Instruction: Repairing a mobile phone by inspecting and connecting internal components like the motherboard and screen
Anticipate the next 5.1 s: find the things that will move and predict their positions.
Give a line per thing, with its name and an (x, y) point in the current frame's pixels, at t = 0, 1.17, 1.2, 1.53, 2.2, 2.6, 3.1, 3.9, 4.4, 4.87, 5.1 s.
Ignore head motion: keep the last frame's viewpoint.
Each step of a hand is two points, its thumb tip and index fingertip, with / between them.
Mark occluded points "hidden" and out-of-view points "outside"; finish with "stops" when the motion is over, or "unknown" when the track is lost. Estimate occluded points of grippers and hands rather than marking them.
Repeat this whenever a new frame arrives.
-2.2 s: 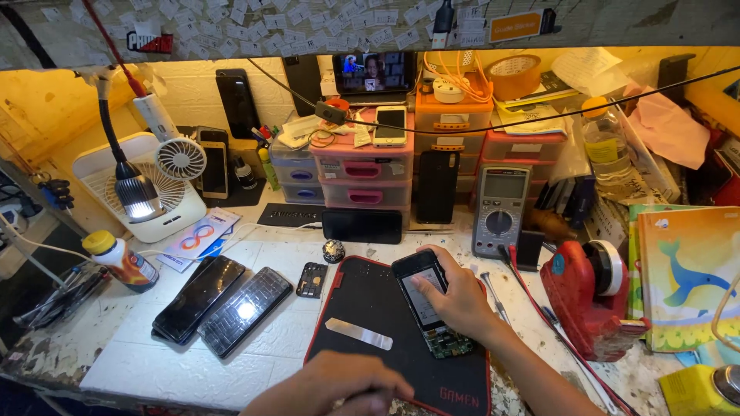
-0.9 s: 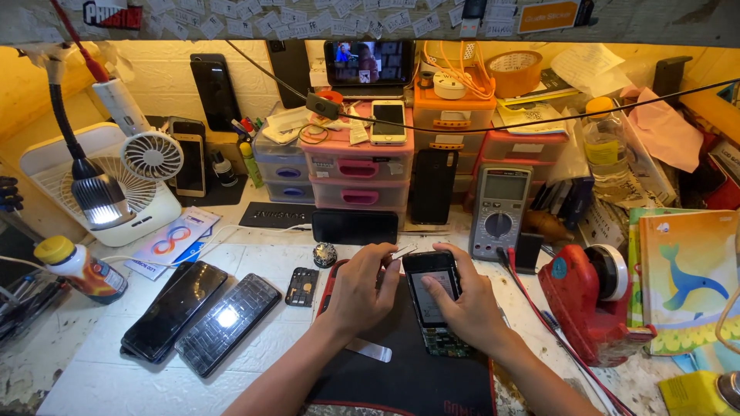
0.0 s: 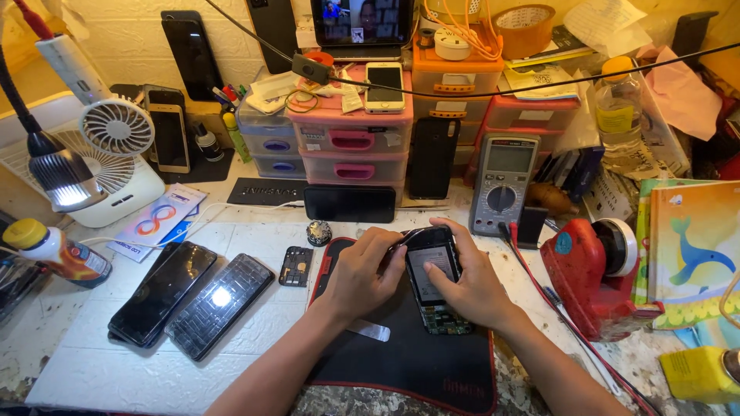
thin metal tweezers: (406, 237) (424, 247) (424, 247) (423, 247) (423, 247) (424, 249) (419, 252) stops
left hand: (408, 248)/(404, 241) (415, 255)/(422, 255) (415, 255)/(421, 256) (414, 257)/(420, 258) (417, 258)/(424, 259) (418, 257)/(426, 257) (412, 252)/(417, 266) stops

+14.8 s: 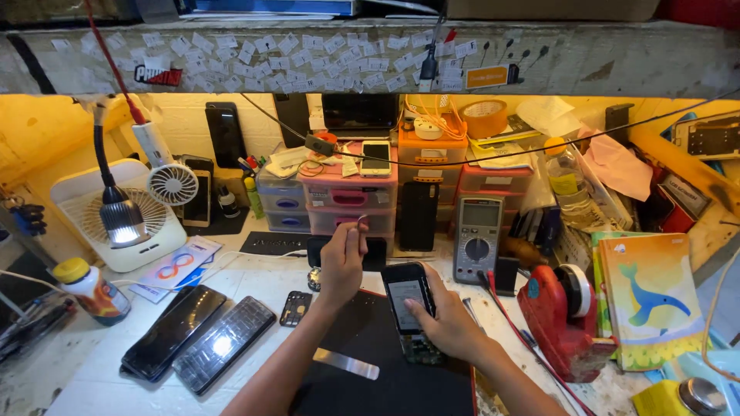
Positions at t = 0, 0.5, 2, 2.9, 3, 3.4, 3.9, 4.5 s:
thin metal tweezers: (360, 221) (373, 253) (390, 284) (400, 296) stops
left hand: (353, 229)/(368, 231) (369, 264)/(370, 256) (379, 288)/(383, 284) (391, 296)/(388, 297) (391, 297)/(389, 298) (389, 296)/(387, 298) (391, 294)/(387, 299) (383, 292)/(383, 301)
right hand: (406, 303)/(410, 268) (415, 308)/(404, 270) (418, 315)/(411, 294) stops

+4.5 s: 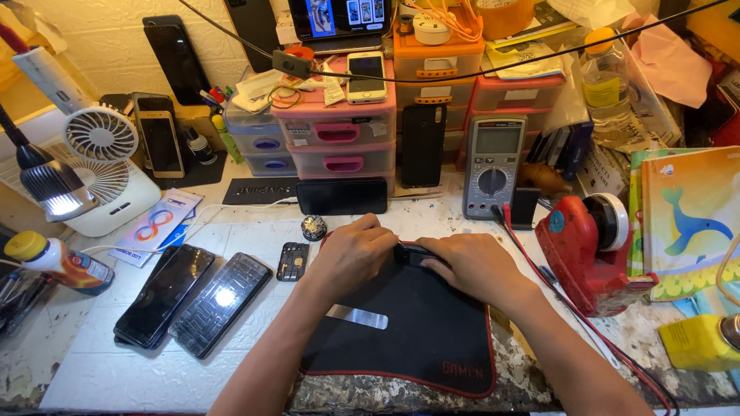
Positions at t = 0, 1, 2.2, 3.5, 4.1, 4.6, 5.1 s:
opened black smartphone with exposed battery and board: (416, 255) (413, 255) (419, 260) (431, 268) (428, 266) (427, 264) (436, 265)
thin metal tweezers: (404, 244) hidden (379, 238) (385, 243) (391, 247) (388, 244) (385, 235)
left hand: (388, 242)/(388, 251) (390, 242)/(390, 244) (397, 237)/(403, 239) (398, 242)/(402, 245) (403, 246)/(409, 250) (399, 243)/(406, 248) (394, 237)/(398, 238)
right hand: (429, 261)/(421, 240) (428, 261)/(418, 237) (419, 261)/(415, 245) (323, 15)/(354, 11) (332, 27)/(362, 24) outside/(335, 8) (396, 185)/(391, 168)

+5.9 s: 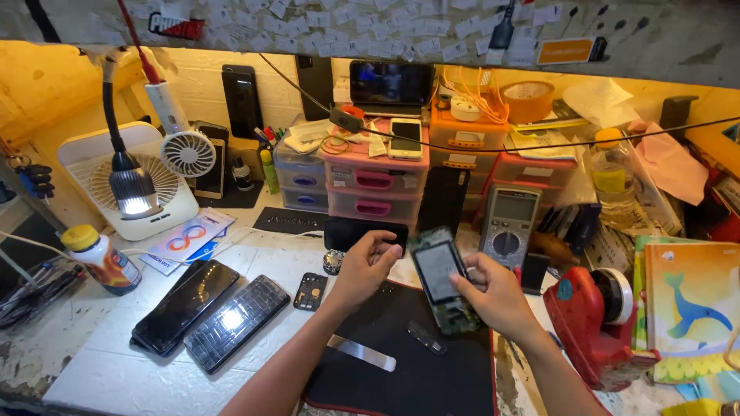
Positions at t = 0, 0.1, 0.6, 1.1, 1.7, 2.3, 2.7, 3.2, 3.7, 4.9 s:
opened black smartphone with exposed battery and board: (444, 281) (443, 270) (432, 279) (411, 379) (461, 262) (445, 277) (430, 287) (429, 289) (421, 296) (411, 255)
left hand: (396, 249)/(395, 239) (406, 260)/(415, 260) (422, 269)/(423, 281) (405, 357)/(385, 350) (411, 263)/(427, 277) (420, 278)/(424, 268) (419, 267)/(422, 272) (418, 267)/(419, 273) (410, 264)/(412, 269) (394, 246)/(394, 259)
right hand: (449, 278)/(450, 265) (446, 272)/(452, 259) (463, 263)/(453, 261) (425, 357)/(413, 359) (458, 282)/(464, 248) (442, 295)/(440, 264) (431, 306)/(426, 274) (426, 308)/(422, 279) (420, 312)/(418, 276) (450, 274)/(431, 275)

